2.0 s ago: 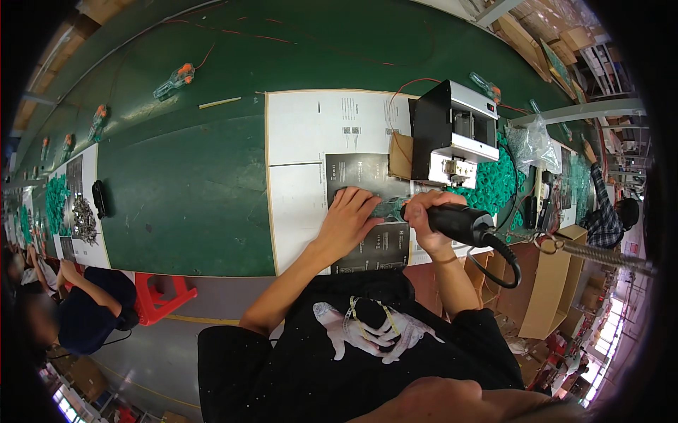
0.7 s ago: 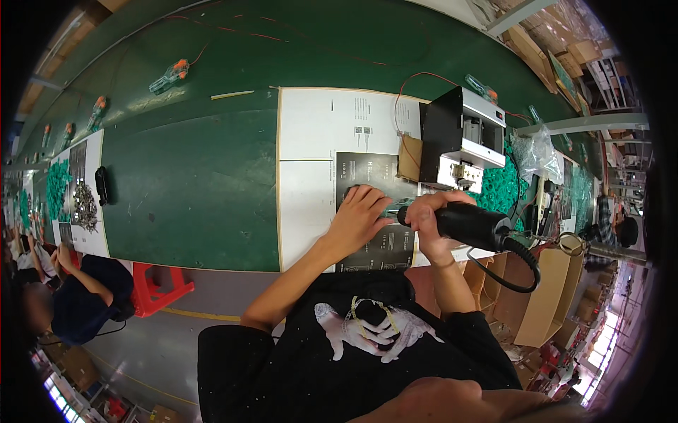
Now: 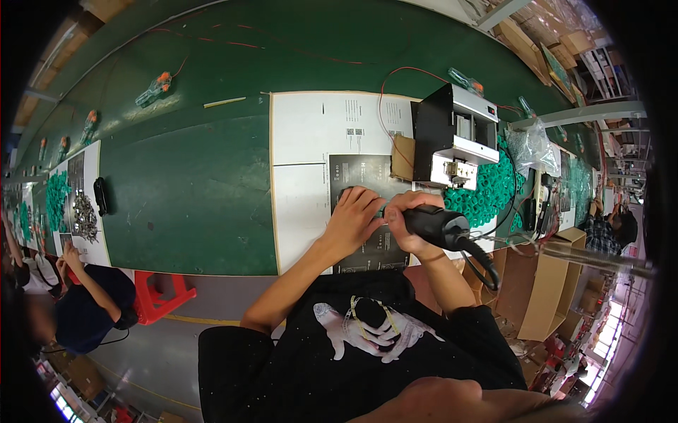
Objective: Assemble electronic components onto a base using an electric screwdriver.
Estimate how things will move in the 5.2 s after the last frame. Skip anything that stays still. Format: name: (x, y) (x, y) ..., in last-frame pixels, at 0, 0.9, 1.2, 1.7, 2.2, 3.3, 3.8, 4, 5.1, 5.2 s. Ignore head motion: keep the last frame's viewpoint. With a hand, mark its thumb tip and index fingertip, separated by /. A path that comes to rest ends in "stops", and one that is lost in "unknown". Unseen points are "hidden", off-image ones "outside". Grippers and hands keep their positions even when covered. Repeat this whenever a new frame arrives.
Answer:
black electric screwdriver: (434, 225) (575, 248) (570, 206) (555, 252) (562, 237) (478, 218) (550, 218) (549, 197) (459, 231) (459, 228)
clear teal and orange device: (382, 213) (424, 192) (299, 57) (160, 83) stops
clear teal and orange device: (466, 81) (466, 81) (466, 81) (457, 81) (384, 105) (397, 208) (389, 218) (402, 223) (394, 214) (395, 214)
left hand: (382, 223)/(383, 203) (403, 194)/(402, 176) (299, 69)/(295, 55) (456, 82)/(464, 73) (391, 117)/(396, 100) (385, 226)/(383, 205) (376, 231)/(375, 209) (383, 235)/(384, 214) (384, 226)/(384, 205) (386, 227)/(386, 205)
right hand: (389, 211)/(409, 202) (554, 230)/(572, 210) (549, 186)/(566, 177) (527, 236)/(553, 216) (541, 229)/(560, 207) (434, 204)/(459, 196) (526, 189)/(546, 181) (529, 172)/(547, 165) (414, 215)/(439, 205) (415, 215)/(439, 206)

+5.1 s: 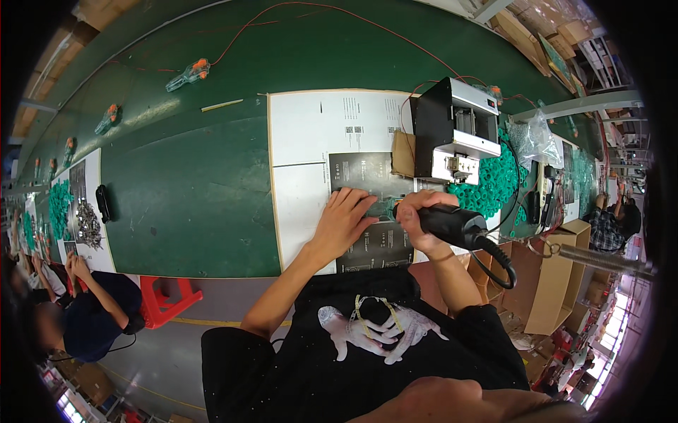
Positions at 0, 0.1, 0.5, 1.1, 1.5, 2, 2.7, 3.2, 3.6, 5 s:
black electric screwdriver: (447, 223) (448, 221) (536, 208) (480, 231) (428, 231) (408, 238) (548, 182) (543, 257) (548, 253) (460, 207)
clear teal and orange device: (385, 208) (388, 208) (398, 219) (377, 225) (348, 229) (350, 226) (284, 75) (173, 102) stops
clear teal and orange device: (490, 92) (490, 92) (490, 92) (490, 92) (490, 92) (490, 92) (490, 92) (477, 76) (461, 72) (376, 204)
left hand: (375, 221)/(374, 200) (376, 221)/(375, 200) (378, 227)/(377, 205) (370, 228)/(366, 207) (363, 231)/(358, 209) (361, 228)/(361, 207) (263, 94)/(255, 80) (445, 79)/(449, 71) (431, 78)/(433, 67) (355, 224)/(358, 206)
right hand: (401, 209)/(424, 198) (402, 208)/(425, 199) (506, 183)/(526, 174) (438, 211)/(467, 195) (376, 222)/(407, 198) (360, 224)/(380, 213) (527, 162)/(543, 155) (506, 239)/(537, 224) (518, 240)/(543, 223) (415, 198)/(443, 177)

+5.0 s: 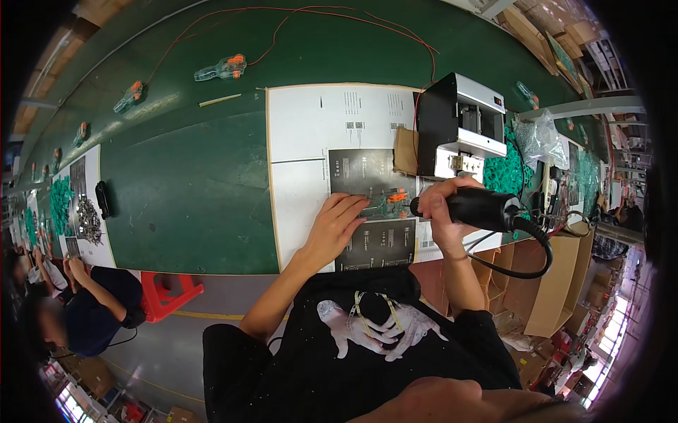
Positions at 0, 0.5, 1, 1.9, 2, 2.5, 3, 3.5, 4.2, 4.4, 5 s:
black electric screwdriver: (474, 208) (461, 221) (539, 212) (469, 226) (463, 223) (451, 225) (531, 185) (457, 241) (401, 233) (405, 237) (560, 302)
clear teal and orange device: (387, 202) (384, 204) (398, 206) (388, 210) (382, 209) (392, 212) (386, 207) (372, 217) (331, 220) (336, 230) (373, 61)
left hand: (362, 221)/(366, 202) (362, 221)/(365, 202) (371, 220)/(374, 202) (370, 221)/(369, 200) (369, 221)/(368, 200) (377, 221)/(376, 200) (370, 218)/(368, 198) (367, 223)/(365, 202) (356, 222)/(357, 201) (360, 225)/(362, 205) (321, 79)/(311, 61)
right hand: (427, 197)/(457, 177) (414, 208)/(439, 202) (512, 186)/(528, 182) (421, 211)/(451, 194) (414, 209)/(442, 192) (402, 212)/(422, 201) (512, 159)/(528, 151) (413, 223)/(438, 206) (354, 216)/(373, 203) (357, 220)/(373, 209) (532, 284)/(564, 272)

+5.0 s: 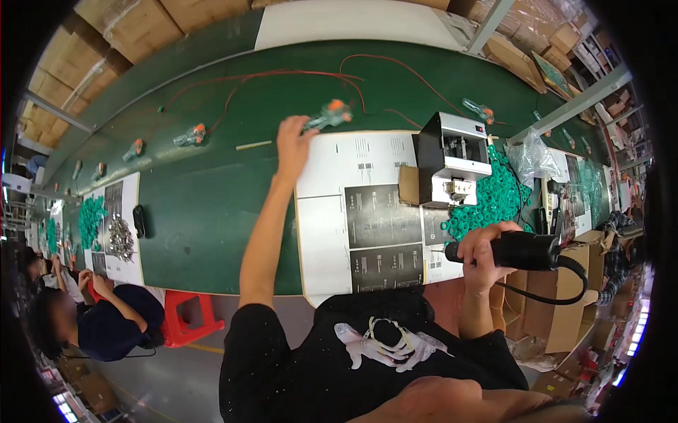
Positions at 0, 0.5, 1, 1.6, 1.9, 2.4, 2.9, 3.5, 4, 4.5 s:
black electric screwdriver: (511, 251) (550, 246) (543, 259) (536, 183) (519, 173) (522, 180) (520, 201) (556, 208) (545, 241) (518, 225)
clear teal and orange device: (327, 116) (347, 92) stops
clear teal and orange device: (479, 110) (479, 110) (479, 110) (479, 110) (479, 110) (479, 110) (479, 110) (479, 110) (438, 106) (373, 206)
left hand: (316, 131)/(307, 119) (452, 339)/(458, 336) (436, 349)/(442, 347) (446, 340)/(453, 340) (440, 345)/(447, 348) (436, 344)/(445, 347) (433, 342)/(441, 344) (452, 178)/(455, 185) (427, 106)/(433, 101) (362, 219)/(362, 203)
right hand: (477, 241)/(503, 223) (522, 234)/(542, 219) (516, 246)/(536, 231) (512, 170)/(525, 159) (493, 164)/(506, 154) (497, 169)/(511, 159) (490, 189)/(505, 176) (531, 195)/(548, 183) (518, 227)/(539, 213) (488, 219)/(506, 199)

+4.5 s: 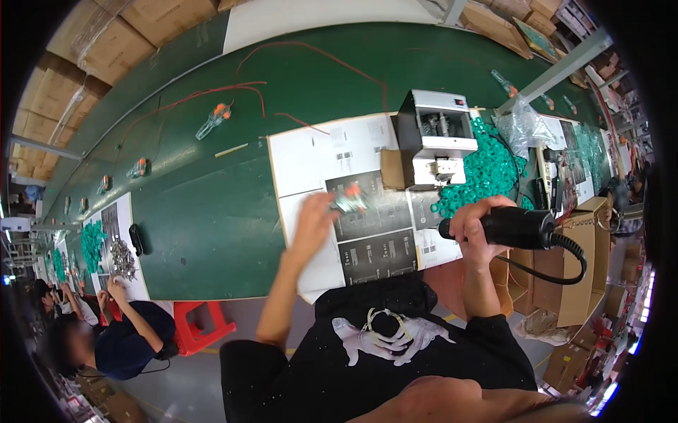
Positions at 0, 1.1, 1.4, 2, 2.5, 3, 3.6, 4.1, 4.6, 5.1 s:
black electric screwdriver: (505, 227) (396, 217) (401, 218) (473, 159) (403, 209) (394, 213) (489, 186) (423, 215) (373, 217) (356, 227)
clear teal and orange device: (345, 200) (308, 216) (321, 218) (325, 217) (329, 216) (328, 217) (355, 222) (345, 221) (323, 225) (320, 223)
left hand: (335, 214)/(333, 198) (333, 231)/(328, 212) (339, 232)/(335, 214) unknown
right hand: (468, 220)/(492, 194) (359, 210)/(376, 200) (363, 210)/(375, 199) (441, 148)/(457, 133) (362, 206)/(382, 182) (353, 209)/(367, 198) (457, 163)/(476, 150) (388, 201)/(404, 185) (336, 214)/(350, 195) (320, 222)/(328, 213)

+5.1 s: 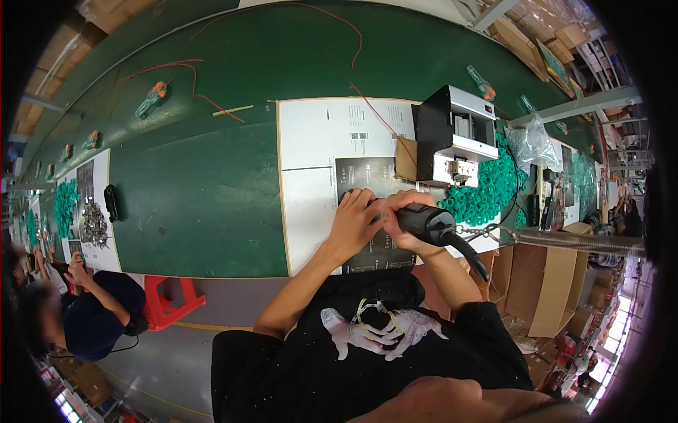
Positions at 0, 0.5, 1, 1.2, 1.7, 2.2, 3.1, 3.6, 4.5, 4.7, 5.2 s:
black electric screwdriver: (422, 222) (562, 193) (553, 227) (557, 242) (561, 253) (550, 216) (476, 209) (519, 208) (487, 211) (476, 207) (465, 217)
clear teal and orange device: (379, 213) (384, 127) (228, 74) stops
clear teal and orange device: (481, 82) (481, 82) (481, 82) (480, 71) (456, 80) (389, 199) (398, 208) (408, 213) (407, 209) (404, 209) (401, 209)
left hand: (382, 220)/(383, 203) (338, 147)/(331, 128) (428, 66)/(438, 61) (461, 64)/(474, 54) (453, 79)/(455, 67) (382, 215)/(385, 189) (388, 222)/(386, 200) (399, 224)/(397, 204) (394, 219)/(393, 198) stops
right hand: (379, 211)/(394, 202) (542, 167)/(556, 161) (524, 213)/(544, 204) (525, 235)/(546, 220) (533, 244)/(555, 225) (515, 207)/(541, 187) (434, 198)/(456, 189) (485, 190)/(503, 178) (444, 202)/(471, 184) (434, 198)/(460, 181) (425, 204)/(446, 197)

